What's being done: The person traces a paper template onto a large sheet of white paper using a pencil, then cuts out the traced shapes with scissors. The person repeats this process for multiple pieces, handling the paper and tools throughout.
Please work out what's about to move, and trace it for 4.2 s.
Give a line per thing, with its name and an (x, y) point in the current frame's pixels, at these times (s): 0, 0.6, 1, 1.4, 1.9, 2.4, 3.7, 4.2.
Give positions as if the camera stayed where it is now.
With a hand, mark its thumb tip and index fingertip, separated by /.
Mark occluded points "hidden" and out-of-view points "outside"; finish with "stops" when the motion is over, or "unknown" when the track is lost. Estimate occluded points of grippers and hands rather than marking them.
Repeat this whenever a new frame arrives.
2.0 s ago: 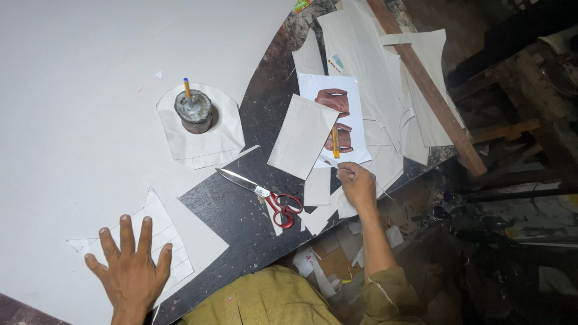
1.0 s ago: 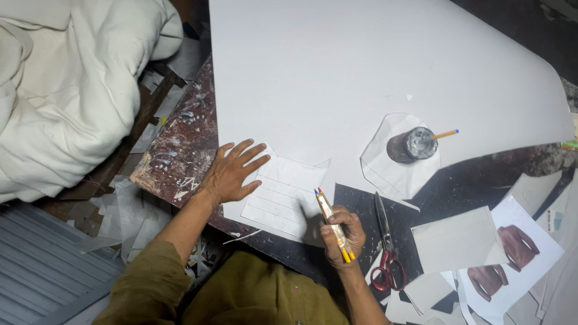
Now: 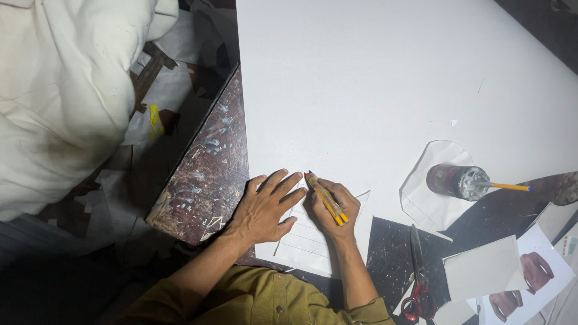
taped pair of yellow pens: (326, 198) (330, 199) (342, 209) (479, 260) (487, 284) (371, 245) (329, 232) (330, 231)
plain rectangular paper template: (484, 268) (484, 268) (484, 268) (486, 242) (492, 243) (284, 193) (273, 207) (273, 208)
left hand: (292, 221)/(300, 189) (293, 220)/(301, 188) (293, 217)/(302, 186) (285, 220)/(290, 190) (308, 213)/(306, 177) (303, 165)/(304, 138) (306, 205)/(295, 179) (305, 204)/(298, 175)
right hand: (316, 194)/(319, 180) (318, 197)/(321, 182) (334, 207)/(336, 195) (463, 241)/(492, 263) (477, 272)/(477, 271) (354, 240)/(351, 227) (329, 231)/(326, 207) (327, 230)/(325, 207)

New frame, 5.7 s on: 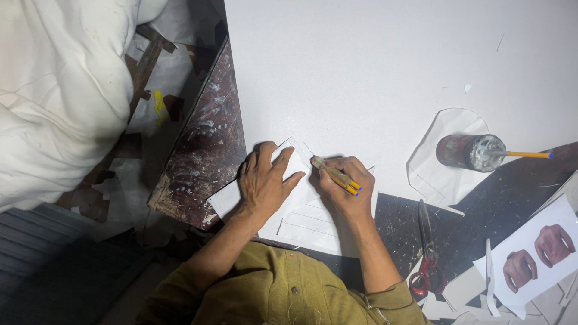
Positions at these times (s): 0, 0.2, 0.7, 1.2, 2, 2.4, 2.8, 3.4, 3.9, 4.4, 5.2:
taped pair of yellow pens: (336, 176) (341, 173) (387, 181) (358, 161) (363, 157) (362, 157) (364, 155) (356, 142) (335, 134) (366, 143) (390, 160)
plain rectangular paper template: (262, 183) (260, 182) (291, 192) (307, 189) (306, 185) (306, 185) (307, 184) (304, 180) (303, 178) (303, 175) (345, 198)
left hand: (301, 176)/(287, 148) (300, 175)/(287, 147) (300, 173)/(286, 145) (301, 163)/(293, 146) (300, 160)/(294, 144) (301, 160)/(294, 143) (302, 160)/(295, 143) (310, 164)/(294, 142) (311, 161)/(296, 140) (311, 158)/(293, 137) (321, 177)/(315, 161)
right hand: (321, 171)/(326, 164) (332, 171)/(337, 164) (373, 177)/(379, 167) (337, 167)/(346, 151) (337, 167)/(352, 149) (337, 167)/(351, 150) (338, 166)/(352, 149) (350, 143)/(344, 131) (320, 135)/(319, 126) (349, 142)/(348, 136) (367, 167)/(377, 148)

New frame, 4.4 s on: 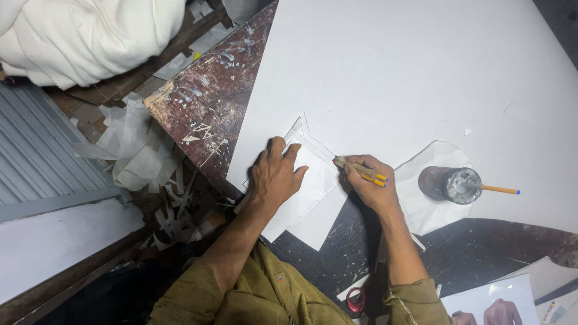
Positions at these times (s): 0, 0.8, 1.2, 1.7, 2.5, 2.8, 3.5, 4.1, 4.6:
taped pair of yellow pens: (361, 172) (378, 193) (378, 194) (378, 200) (378, 200) (377, 200) (362, 168) (365, 165) (406, 197)
plain rectangular paper template: (293, 186) (326, 218) (330, 218) (328, 220) (327, 221) (328, 221) (333, 219) (336, 220) (338, 227)
left hand: (305, 171)/(294, 147) (310, 193)/(307, 177) (321, 202)/(315, 176) (321, 203)/(318, 175) (320, 205)/(317, 176) (321, 206)/(317, 178) (324, 204)/(321, 175) (326, 206)/(322, 177) (328, 214)/(326, 186)
right hand: (346, 166)/(346, 160) (357, 194)/(370, 179) (351, 197)/(372, 183) (350, 202)/(370, 189) (350, 203)/(370, 190) (352, 203)/(370, 189) (348, 171)/(348, 165) (354, 171)/(355, 165) (389, 195)/(393, 182)

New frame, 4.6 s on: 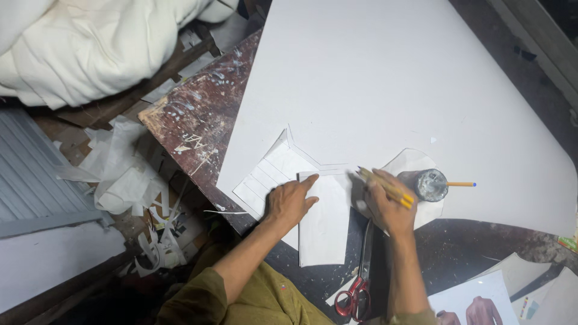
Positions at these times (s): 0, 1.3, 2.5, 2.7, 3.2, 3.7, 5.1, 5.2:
taped pair of yellow pens: (386, 187) (450, 275) stops
plain rectangular paper template: (324, 218) (456, 256) stops
red-handled scissors: (362, 275) (389, 277) (308, 310) (318, 310) (301, 286) (298, 278) (313, 260) (319, 258)
left hand: (316, 204)/(314, 178) (297, 231)/(317, 203) (256, 227)/(313, 216) (258, 225)/(311, 218) (268, 231)/(311, 214) (312, 210)/(332, 192) (319, 209)/(332, 188) (321, 210)/(332, 186)
right hand: (371, 184)/(374, 173) (364, 305)/(376, 299) outside outside (278, 300)/(266, 315) (271, 297)/(267, 319) (282, 271)/(277, 296) (290, 264)/(286, 291)

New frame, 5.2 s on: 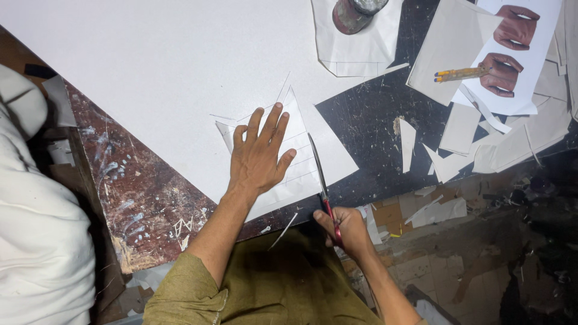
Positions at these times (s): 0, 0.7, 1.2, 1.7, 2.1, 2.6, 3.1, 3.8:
red-handled scissors: (323, 193) (319, 153) (321, 155) (322, 147) (319, 133) (317, 135) (339, 230) (291, 215)
left hand: (293, 148)/(282, 115) (297, 147)/(281, 108) (297, 148)/(281, 109) (271, 142)/(252, 106) (264, 149)/(244, 115) (261, 148)/(243, 115) (250, 123)/(257, 109) (253, 131)/(265, 112)
right hand: (314, 208)/(330, 228) (310, 176)/(326, 197) (308, 170)/(328, 190) (310, 162)/(331, 180) (308, 148)/(324, 169) (306, 151)/(320, 170) (354, 243)/(336, 252) (288, 240)/(295, 250)

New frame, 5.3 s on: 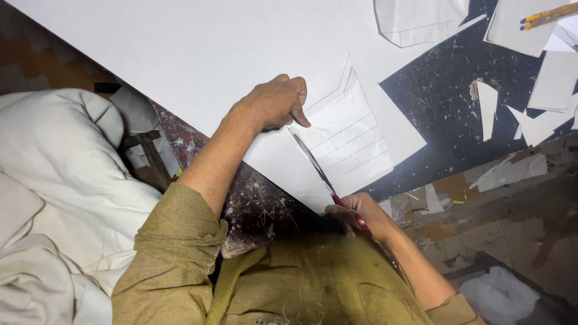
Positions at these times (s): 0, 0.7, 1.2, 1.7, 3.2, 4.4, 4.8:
red-handled scissors: (329, 186) (328, 188) (319, 179) (344, 209) outside outside (393, 100)
left hand: (291, 126)/(300, 126) (280, 121)/(296, 123) (286, 125)/(299, 124) (291, 166)/(298, 143) (270, 196)/(250, 192) (235, 211)/(219, 204) (224, 211)/(208, 207)
right hand: (332, 212)/(346, 229) (327, 201)/(331, 214) (319, 194)/(329, 209) (338, 222)/(351, 234) outside outside (369, 127)/(383, 109)

